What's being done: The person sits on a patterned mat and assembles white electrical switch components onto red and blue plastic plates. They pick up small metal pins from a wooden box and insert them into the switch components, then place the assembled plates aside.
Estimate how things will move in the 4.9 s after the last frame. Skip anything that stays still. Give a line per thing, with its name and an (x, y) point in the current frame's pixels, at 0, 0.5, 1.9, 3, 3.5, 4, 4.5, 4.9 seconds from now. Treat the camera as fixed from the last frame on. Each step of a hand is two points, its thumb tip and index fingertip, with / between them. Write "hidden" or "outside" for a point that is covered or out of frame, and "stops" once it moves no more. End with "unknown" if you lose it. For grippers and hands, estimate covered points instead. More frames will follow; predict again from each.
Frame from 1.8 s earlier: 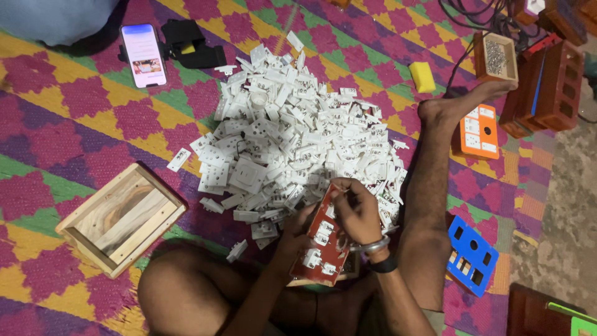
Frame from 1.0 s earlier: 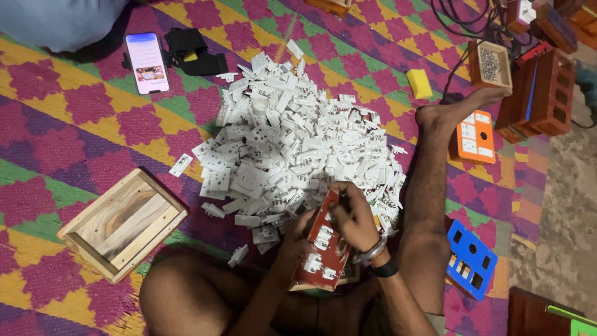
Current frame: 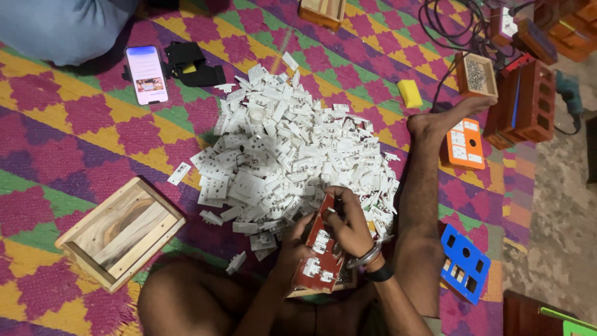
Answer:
red-brown switch plate: (320, 245) (320, 245) (320, 246) (321, 246) (325, 251) (341, 244) (346, 306) (196, 194)
left hand: (311, 253)/(321, 214) (311, 252)/(319, 213) (311, 252)/(320, 214) (313, 252)/(323, 210) (314, 253)/(323, 212) (302, 258)/(303, 214) (334, 306)/(342, 255) (222, 228)/(166, 166)
right hand: (330, 215)/(328, 192) (333, 213)/(327, 190) (333, 213)/(328, 190) (336, 212)/(330, 190) (339, 210)/(332, 193) (403, 216)/(396, 206) (352, 247)/(334, 237) (372, 234)/(360, 224)

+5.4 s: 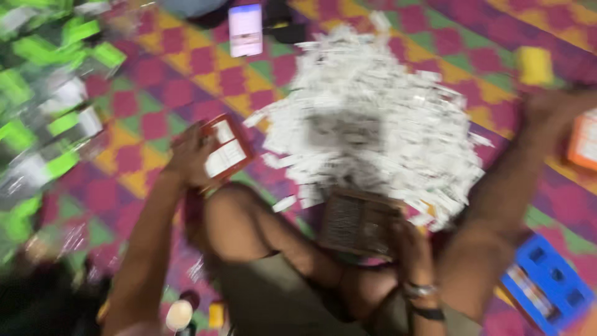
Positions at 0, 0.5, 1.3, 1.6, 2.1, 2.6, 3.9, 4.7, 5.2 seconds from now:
red-brown switch plate: (219, 149) (266, 128) outside outside stops
blue switch plate: (548, 285) (548, 285) (548, 285) (548, 285) (532, 273) (581, 300) (505, 206) (363, 191) (249, 113)
wooden box with dark grain: (213, 157) (272, 131) outside outside outside stops
wooden box with orange stripe: hidden (559, 288) hidden hidden (509, 270) (542, 267) (284, 157) (209, 144) (209, 144)
left hand: (232, 185)/(226, 127) (255, 173)/(281, 102) (330, 273)/(331, 235) (347, 255)/(358, 233) (343, 260)/(348, 233) (399, 299)/(404, 248) (274, 172)/(285, 156) (332, 175)/(350, 171) (213, 138)/(220, 117)
right hand: (395, 227)/(390, 221) (371, 209)/(379, 185) outside outside (496, 300)/(561, 261) (510, 330)/(585, 264) (511, 229)/(520, 231) (368, 226)/(365, 214) (350, 115)/(351, 110)

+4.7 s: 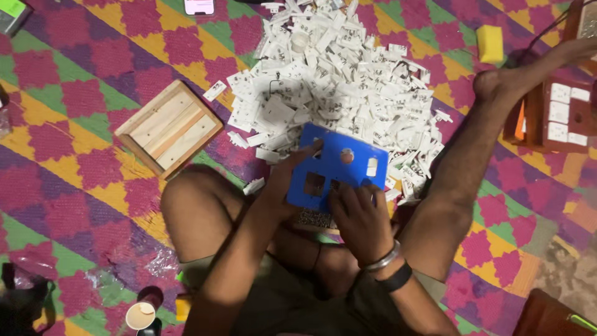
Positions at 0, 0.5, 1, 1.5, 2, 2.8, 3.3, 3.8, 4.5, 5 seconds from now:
blue switch plate: (338, 171) (208, 84) (260, 95) (319, 127) (310, 118) (319, 125) (323, 128) (321, 128) (304, 117) (323, 128)
white five-hole socket: hidden hidden (338, 86) (308, 156) (297, 150) (307, 153) (313, 155) (312, 156) (297, 144) (314, 155)
left hand: (303, 154)/(321, 149) (165, 114)/(172, 89) (224, 110)/(241, 96) (277, 130)/(299, 115) (265, 125)/(288, 115) (278, 127)/(299, 114) (286, 131)/(307, 118) (280, 133)/(303, 118) (264, 122)/(283, 106) (284, 130)/(309, 117)
right hand: (342, 206)/(339, 194) (322, 90)/(323, 84) (340, 96)/(348, 91) (318, 166)/(321, 160) (335, 173)/(337, 173) (330, 190)/(329, 185) (321, 173)/(318, 169) (316, 170)/(319, 177) (324, 200)/(324, 194) (332, 162)/(329, 154)

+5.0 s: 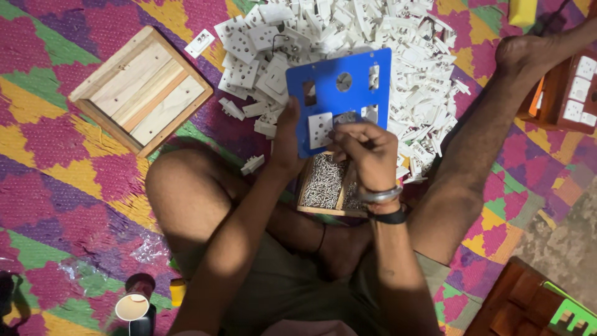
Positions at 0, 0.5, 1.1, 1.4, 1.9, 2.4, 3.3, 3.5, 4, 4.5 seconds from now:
blue switch plate: (339, 101) (349, 102) (338, 99) (349, 108) (391, 129) (352, 92) (350, 107) (359, 124) (368, 126) (367, 121)
white five-hole socket: (321, 130) (325, 134) (319, 128) (326, 134) (370, 152) (312, 108) (319, 124) (328, 137) (342, 143) (339, 141)
left hand: (289, 99)/(316, 83) (301, 102)/(324, 89) (288, 100)/(311, 85) (297, 105)/(319, 92) (355, 171)/(370, 158) (304, 123)/(302, 104) (311, 138)/(303, 117) (322, 148)/(316, 130) (335, 155)/(331, 137) (331, 153)/(328, 136)
right hand: (342, 138)/(339, 130) (331, 125)/(332, 123) (356, 123)/(360, 133) (384, 136)/(382, 140) (432, 133)/(424, 133) (396, 152)/(394, 151) (343, 197)/(344, 188) (356, 192)/(357, 188) (354, 156)/(352, 154) (353, 153)/(353, 149)

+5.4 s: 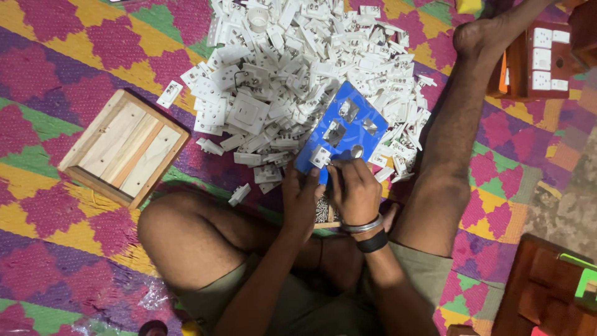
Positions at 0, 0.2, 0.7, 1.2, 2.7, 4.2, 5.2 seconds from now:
blue switch plate: (341, 133) (342, 133) (340, 136) (331, 139) (304, 125) (353, 156) (344, 146)
white five-hole socket: (320, 157) (320, 157) (317, 159) (309, 155) (279, 143) (324, 171) hidden
left hand: (316, 170)/(310, 154) (314, 170)/(309, 154) (313, 172)/(307, 156) (304, 168)/(297, 152) (278, 157)/(266, 136) (318, 181)/(314, 165) (315, 182)/(307, 158)
right hand: (331, 168)/(335, 163) (329, 166)/(337, 164) (323, 176)/(336, 166) (318, 182)/(329, 165) (338, 206)/(340, 190) (330, 166)/(330, 162) (322, 163)/(329, 162)

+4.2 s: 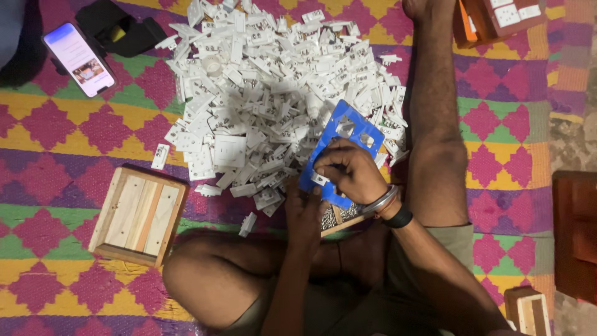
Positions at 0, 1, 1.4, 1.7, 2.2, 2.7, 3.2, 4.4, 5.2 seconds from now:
right hand: (320, 172)/(319, 168) (312, 172)/(317, 169) (314, 172)/(317, 168) (314, 172)/(316, 167) (314, 171)/(318, 167) (314, 170)/(319, 167) (316, 174)/(319, 169) (321, 169)/(324, 166) (320, 165)/(328, 154)

